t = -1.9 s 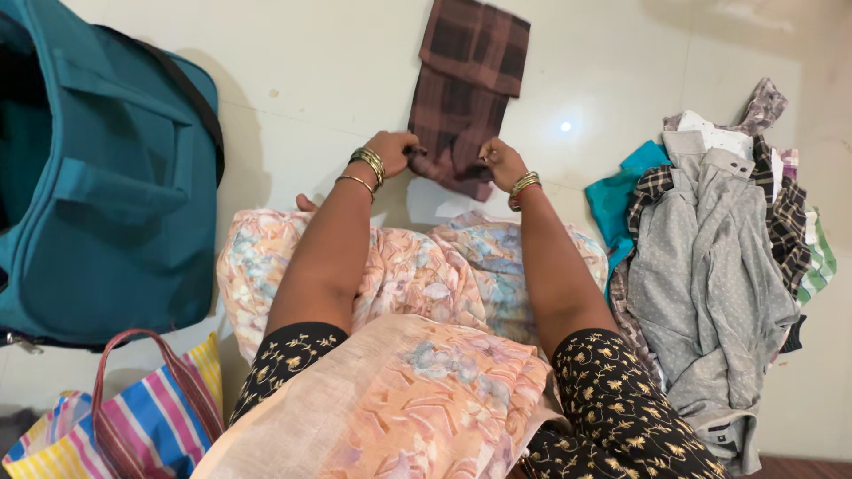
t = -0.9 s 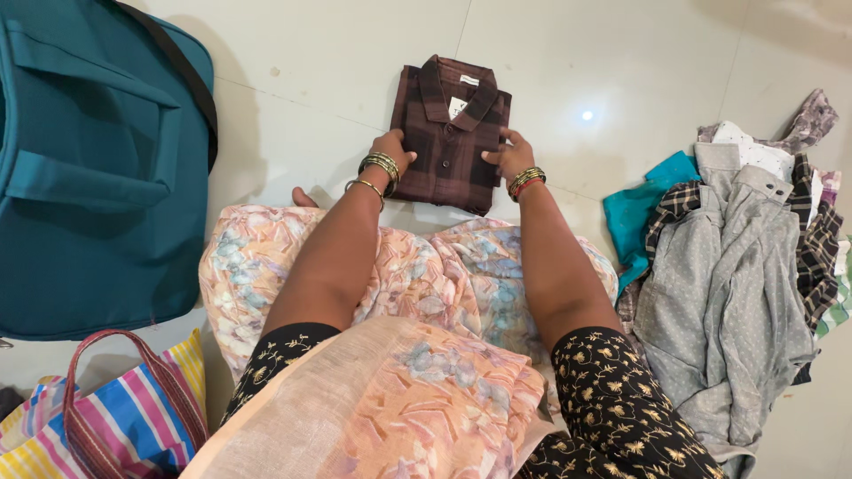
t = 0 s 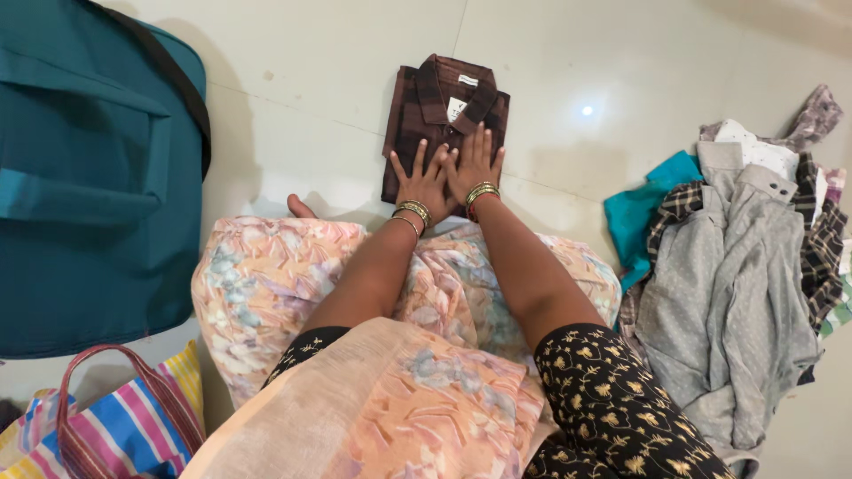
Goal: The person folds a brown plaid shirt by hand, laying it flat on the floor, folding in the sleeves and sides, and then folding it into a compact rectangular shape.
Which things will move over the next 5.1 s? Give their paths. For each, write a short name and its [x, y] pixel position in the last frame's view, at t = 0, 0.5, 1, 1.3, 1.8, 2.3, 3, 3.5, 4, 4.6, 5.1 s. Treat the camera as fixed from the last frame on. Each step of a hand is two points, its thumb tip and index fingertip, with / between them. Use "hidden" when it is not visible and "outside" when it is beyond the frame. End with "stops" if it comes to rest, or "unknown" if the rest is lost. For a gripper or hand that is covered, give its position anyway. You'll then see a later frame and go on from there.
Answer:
brown plaid shirt: [445, 136] [447, 128] [445, 128] [448, 124] [444, 122] [441, 125] [443, 118] [448, 119] [445, 123] [448, 120] [439, 151]
left hand: [460, 194]/[453, 149] [445, 153]/[443, 139] [416, 76]/[410, 74] [408, 73]/[403, 68] [433, 85]/[417, 67] [455, 135]/[434, 99] [457, 133]/[434, 94] [458, 138]/[434, 100] [461, 136]/[439, 95] [459, 141]/[437, 96] [371, 152]/[369, 150]
right hand: [444, 155]/[475, 131] [447, 123]/[492, 101] [447, 118]/[493, 96] [447, 117]/[494, 95] [448, 116]/[491, 95] [475, 107]/[490, 93] [556, 41]/[528, 56] [409, 86]/[418, 47] [447, 82]/[469, 53] [465, 106]/[477, 78] [480, 167]/[482, 162]

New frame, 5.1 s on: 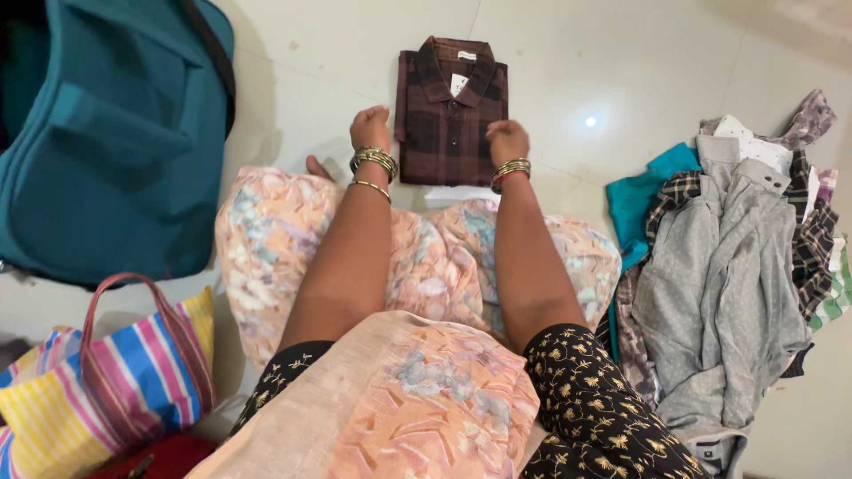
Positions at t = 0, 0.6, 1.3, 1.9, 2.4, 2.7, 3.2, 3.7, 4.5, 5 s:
brown plaid shirt: [451, 116] [453, 117] [452, 107] [450, 112] [450, 120] [446, 113] [445, 111] [440, 103] [438, 99] [447, 108]
left hand: [388, 108]/[386, 107] [410, 162]/[390, 161] [408, 153]/[401, 154] [408, 158]/[394, 155] [454, 173]/[417, 122] [460, 189]/[418, 120] [463, 187]/[416, 111] [460, 176]/[409, 104] [463, 173]/[407, 104] [468, 183]/[415, 114]
right hand: [489, 133]/[491, 129] [492, 167]/[492, 161] [495, 155]/[503, 151] [481, 170]/[490, 171] [459, 189]/[472, 192] [466, 145]/[464, 157] [503, 111]/[491, 119] [437, 58]/[444, 44] [426, 35]/[435, 24] [474, 132]/[473, 125]

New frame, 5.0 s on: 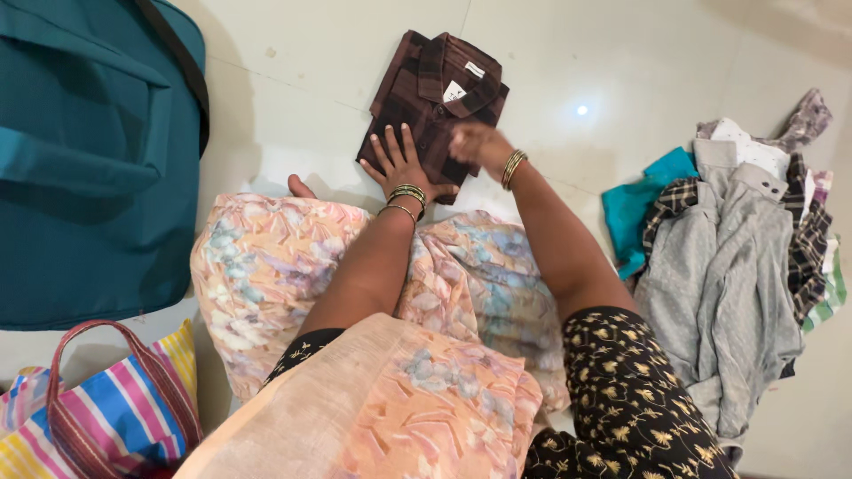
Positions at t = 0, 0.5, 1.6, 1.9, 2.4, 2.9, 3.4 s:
brown plaid shirt: [433, 116] [426, 114] [431, 119] [440, 123] [437, 130] [436, 108] [441, 95]
left hand: [456, 193]/[400, 124] [448, 193]/[430, 137] [443, 191]/[437, 152] [438, 203]/[429, 165] [402, 138]/[387, 133] [402, 109]/[373, 109] [416, 97]/[385, 94]
right hand: [462, 139]/[460, 132] [449, 116]/[451, 89] [507, 121]/[510, 114] [456, 185]/[453, 164] [505, 138]/[505, 136] [481, 116]/[489, 132] [466, 100]/[479, 109]

